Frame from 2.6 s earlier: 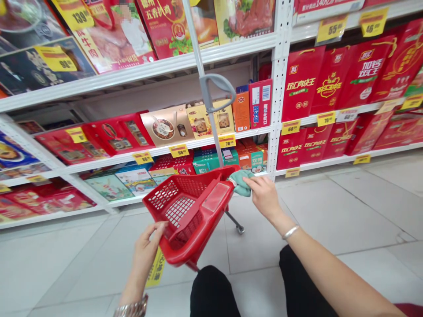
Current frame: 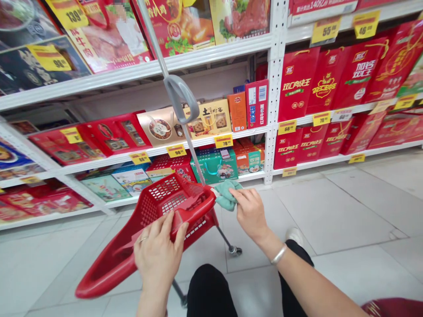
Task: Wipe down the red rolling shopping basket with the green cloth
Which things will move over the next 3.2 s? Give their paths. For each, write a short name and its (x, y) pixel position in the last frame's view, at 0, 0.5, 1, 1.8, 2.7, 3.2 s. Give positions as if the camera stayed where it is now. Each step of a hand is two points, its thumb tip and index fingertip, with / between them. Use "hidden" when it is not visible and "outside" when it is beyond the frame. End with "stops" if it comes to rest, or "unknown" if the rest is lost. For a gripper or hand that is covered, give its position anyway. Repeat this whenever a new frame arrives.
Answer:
red rolling shopping basket: (167, 222) (150, 232) (154, 236) (169, 229) (198, 210) (201, 209)
green cloth: (227, 195) (190, 229) (217, 211) (204, 253) (228, 208) (214, 214)
left hand: (180, 224)/(173, 212) (177, 236)/(172, 221) (159, 254)/(157, 233) (155, 273)/(161, 247) (145, 238)/(158, 221) (165, 213)/(154, 208)
right hand: (240, 200)/(226, 191) (207, 228)/(191, 227) (233, 213)/(216, 207) (224, 254)/(207, 250) (246, 214)/(230, 205) (229, 218)/(212, 211)

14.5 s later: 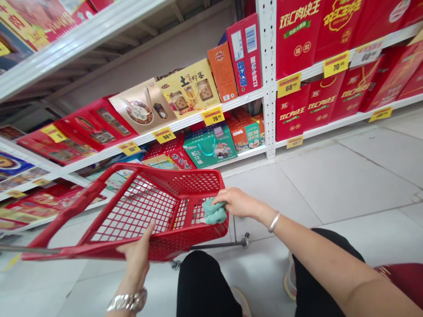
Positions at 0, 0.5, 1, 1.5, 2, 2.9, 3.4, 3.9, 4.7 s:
red rolling shopping basket: hidden (158, 206) (162, 204) (165, 202) (174, 199) (190, 192) (193, 192) (204, 176) (208, 180)
green cloth: (213, 211) (218, 187) (211, 197) (213, 200) (235, 172) (216, 186) (213, 176) (192, 236) (233, 164)
right hand: (224, 206)/(211, 210) (228, 186)/(218, 186) (224, 195)/(210, 195) (220, 199)/(211, 202) (248, 173)/(235, 170) (225, 181)/(214, 182) (225, 177)/(212, 175) (197, 244)/(196, 243) (244, 165)/(232, 163)

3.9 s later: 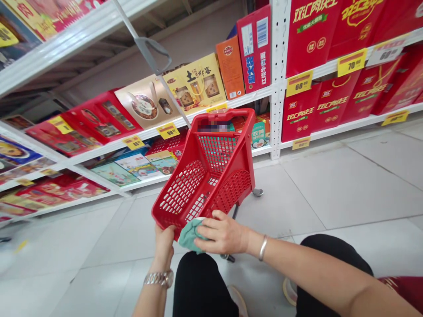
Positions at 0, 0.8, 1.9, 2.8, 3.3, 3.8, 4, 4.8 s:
red rolling shopping basket: (206, 174) (211, 179) (207, 181) (200, 181) stops
green cloth: (192, 235) (238, 164) (212, 205) (217, 191) (194, 222) (232, 173) (241, 162) (205, 211)
left hand: (176, 227)/(172, 219) (173, 223)/(169, 213) (164, 227)/(161, 218) (161, 229)/(157, 220) stops
right hand: (198, 243)/(197, 242) (248, 165)/(237, 162) (216, 207)/(213, 208) (229, 194)/(219, 192) (197, 228)/(196, 226) (241, 176)/(231, 173) (254, 166)/(243, 161) (208, 214)/(206, 213)

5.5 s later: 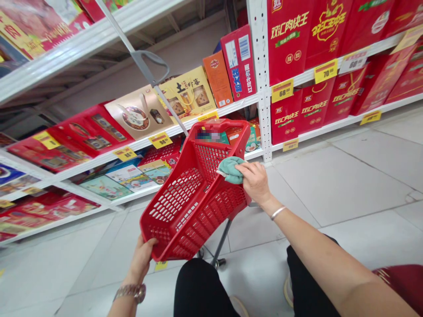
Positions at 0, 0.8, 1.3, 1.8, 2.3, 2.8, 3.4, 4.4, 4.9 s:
red rolling shopping basket: (196, 189) (195, 190) (195, 192) (189, 198) (182, 207) (168, 216) (164, 211) (181, 204) (179, 206)
green cloth: (231, 170) (214, 198) (238, 162) (212, 195) (247, 158) (213, 190) (236, 165) (193, 228) (206, 214)
left hand: (159, 241)/(155, 231) (156, 243)/(152, 234) (156, 244)/(151, 235) (150, 248)/(146, 235) (140, 231)/(131, 225) (188, 203)/(190, 206) (164, 217)/(167, 226) (148, 237)/(168, 254) (117, 238)/(143, 246)
right hand: (245, 171)/(233, 167) (217, 200)/(212, 198) (253, 167)/(241, 161) (218, 198)/(211, 198) (260, 165)/(248, 156) (224, 192)/(213, 191) (254, 169)/(242, 161) (223, 221)/(193, 223) (229, 212)/(205, 209)

